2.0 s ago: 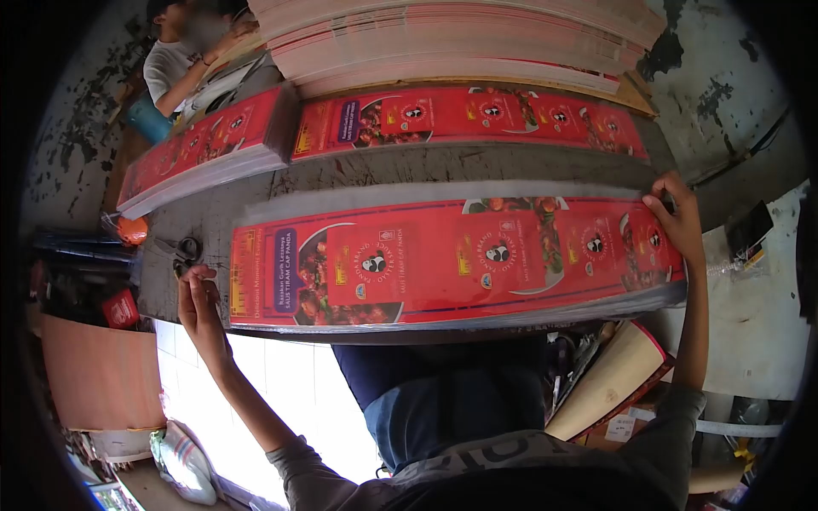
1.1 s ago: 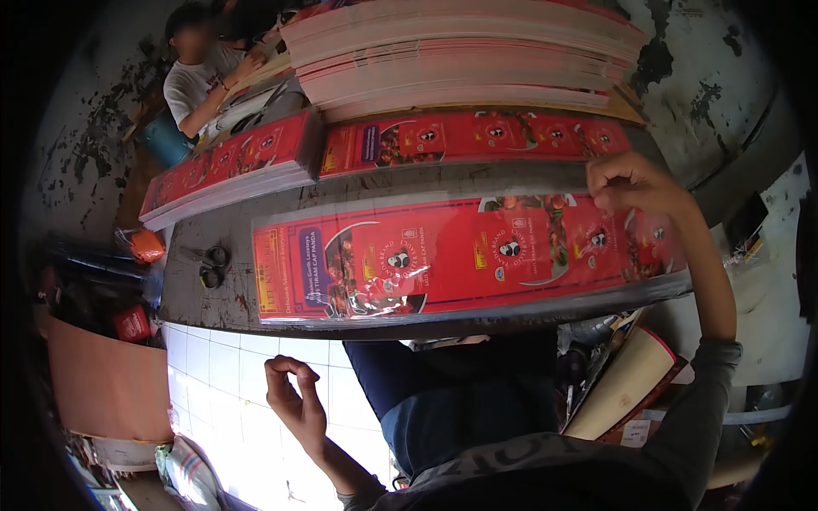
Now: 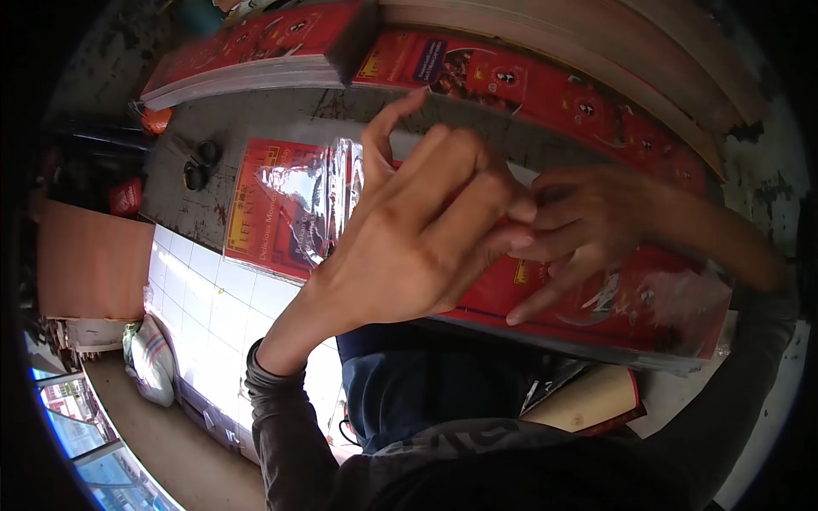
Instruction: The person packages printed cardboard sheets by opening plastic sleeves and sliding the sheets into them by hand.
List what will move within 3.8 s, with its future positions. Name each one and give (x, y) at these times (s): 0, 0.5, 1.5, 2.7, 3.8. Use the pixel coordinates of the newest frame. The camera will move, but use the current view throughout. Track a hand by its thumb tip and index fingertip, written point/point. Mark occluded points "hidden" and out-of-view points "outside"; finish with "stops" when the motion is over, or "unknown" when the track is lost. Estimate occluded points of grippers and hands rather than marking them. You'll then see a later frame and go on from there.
clear plastic sleeve: (492, 275) (497, 282) (492, 271) (531, 273) (525, 269)
left hand: (510, 239)/(502, 210) (527, 258)/(504, 218) (508, 233)/(489, 205) (485, 207)/(465, 184) (484, 210)/(458, 197)
right hand: (550, 265)/(515, 309) (545, 279)/(504, 323) (583, 318)/(522, 336) (687, 153)/(602, 132) (693, 99)/(653, 134)

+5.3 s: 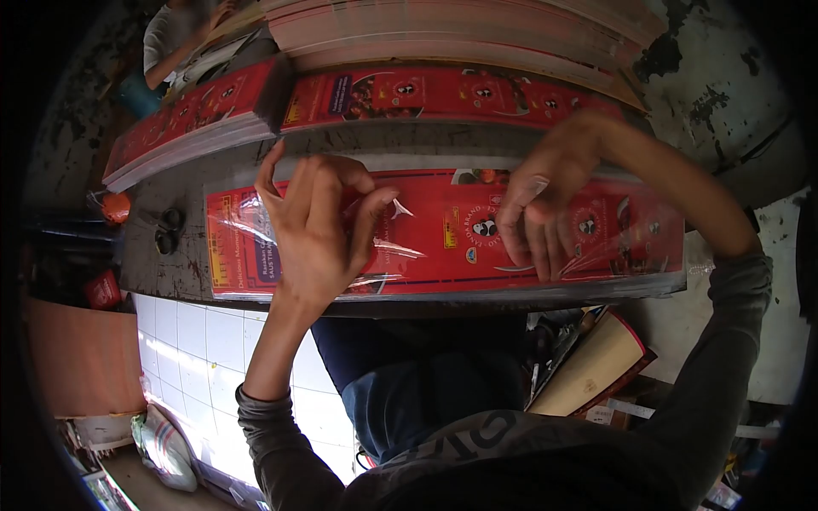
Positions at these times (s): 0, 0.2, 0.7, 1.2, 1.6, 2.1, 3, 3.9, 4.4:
red printed cardboard sheet: (444, 231) (444, 231) (444, 231) (444, 231) (444, 231) (444, 231) (463, 216) (443, 228) (442, 231)
clear plastic sleeve: (444, 227) (444, 227) (447, 228) (448, 228) (444, 227) (444, 231) (463, 216) (441, 221) (441, 227)
right hand: (513, 206)/(535, 265) (559, 216)/(531, 266) (578, 232)/(523, 260) (573, 190)/(522, 251) (595, 67)/(583, 79) (633, 115)/(640, 103) (351, 324)/(358, 216) (647, 211)/(660, 177) (571, 204)/(586, 178)

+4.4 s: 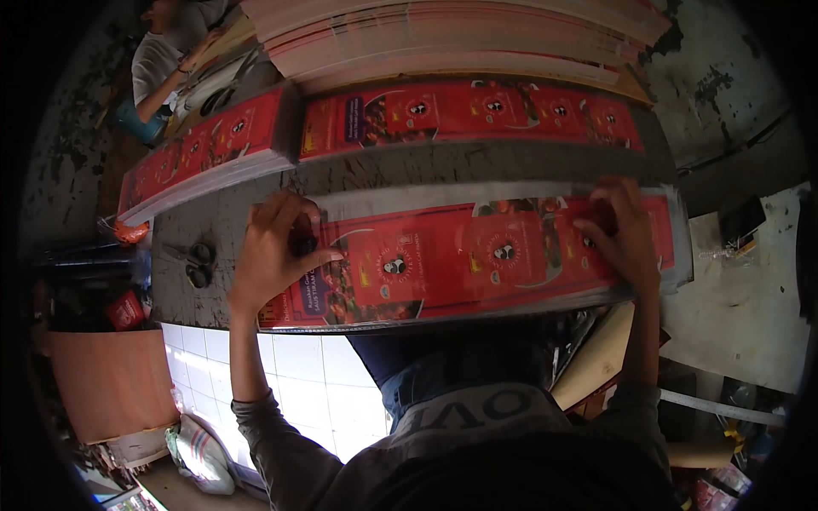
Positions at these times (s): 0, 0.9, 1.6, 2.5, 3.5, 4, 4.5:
red printed cardboard sheet: (467, 257) (471, 261) (467, 314) (456, 244) (464, 101) (470, 106) (472, 107)
clear plastic sleeve: (467, 257) (471, 261) (465, 311) (457, 243) (463, 102) (470, 107) (472, 110)
left hand: (333, 253)/(316, 215) (287, 240)/(273, 236) (156, 266)/(238, 281) (299, 329)/(287, 290) (508, 328)/(516, 247) (506, 330)/(514, 246) (494, 324)/(507, 250)
right hand: (582, 221)/(595, 197) (612, 208)/(628, 200) (641, 273)/(654, 277) (609, 184)/(614, 186) (556, 79)/(561, 82) (551, 82)/(557, 85) (599, 94)/(600, 88)

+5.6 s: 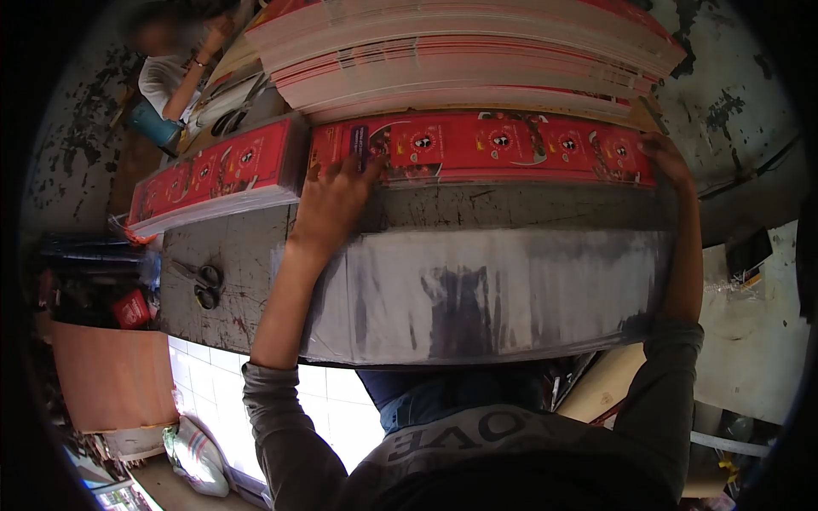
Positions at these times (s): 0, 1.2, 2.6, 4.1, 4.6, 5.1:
red printed cardboard sheet: hidden hidden (493, 176) (505, 220) (487, 160) (235, 175)
clear plastic sleeve: (486, 294) (486, 294) (469, 316) (455, 318) (479, 307) (483, 315)
left hand: (350, 187)/(376, 155) (360, 294)/(338, 245) (361, 300)/(347, 290) (357, 293)/(346, 284) (321, 279)/(286, 258) (305, 269)/(281, 262)
right hand: (638, 144)/(639, 143) (601, 13)/(606, 5) (582, 172)/(595, 129) (573, 221)/(595, 192) (579, 145)/(597, 131) (191, 133)/(226, 100)

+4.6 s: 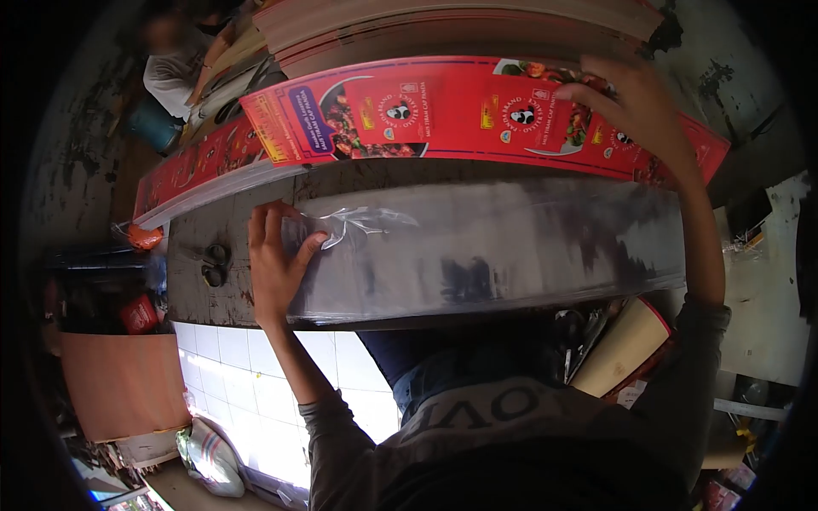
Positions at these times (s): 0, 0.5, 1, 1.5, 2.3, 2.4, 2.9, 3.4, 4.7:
red printed cardboard sheet: (481, 109) (249, 125) (353, 159) (463, 144) (464, 150) (463, 152) (460, 146) (456, 149) (459, 170)
clear plastic sleeve: (486, 249) (487, 259) (485, 263) (463, 254) (454, 257) stops
left hand: (328, 236)/(293, 220) (312, 229)/(288, 224) (295, 228)/(279, 227) (278, 215)/(271, 224) (264, 224)/(253, 207) (264, 225)/(250, 212) (266, 224)/(258, 219) (269, 226)/(260, 225) (255, 229)/(250, 235)
right hand: (562, 87)/(578, 77) (211, 86)/(242, 62) (348, 129)/(387, 117) (525, 127)/(550, 116) (530, 125)/(545, 117) (531, 127)/(546, 118) (518, 125)/(535, 107) (520, 131)/(506, 100) (522, 152)/(503, 114)

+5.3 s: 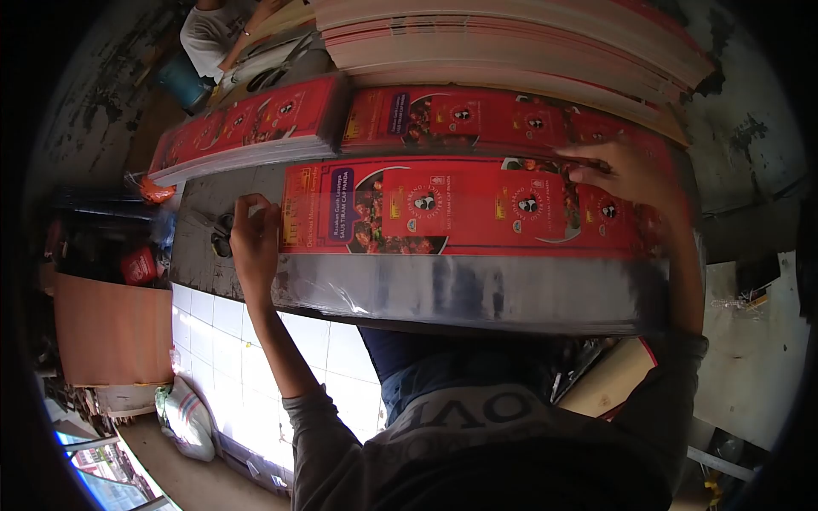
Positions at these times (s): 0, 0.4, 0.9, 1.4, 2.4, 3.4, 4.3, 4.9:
red printed cardboard sheet: (488, 206) (491, 205) (491, 205) (491, 211) (491, 240) (500, 247) stops
clear plastic sleeve: (476, 273) (495, 273) (502, 274) (496, 278) (494, 280) (505, 284) stops
left hand: (271, 206)/(264, 206) (322, 211)/(302, 169) (317, 200)/(303, 164) (316, 197)/(306, 168) (317, 195)/(307, 184) outside outside outside
right hand: (574, 178)/(562, 153) (660, 217)/(664, 185) (654, 216)/(666, 183) (655, 213)/(667, 187) (662, 207)/(673, 213) (700, 505)/(657, 492) outside outside/(637, 505)

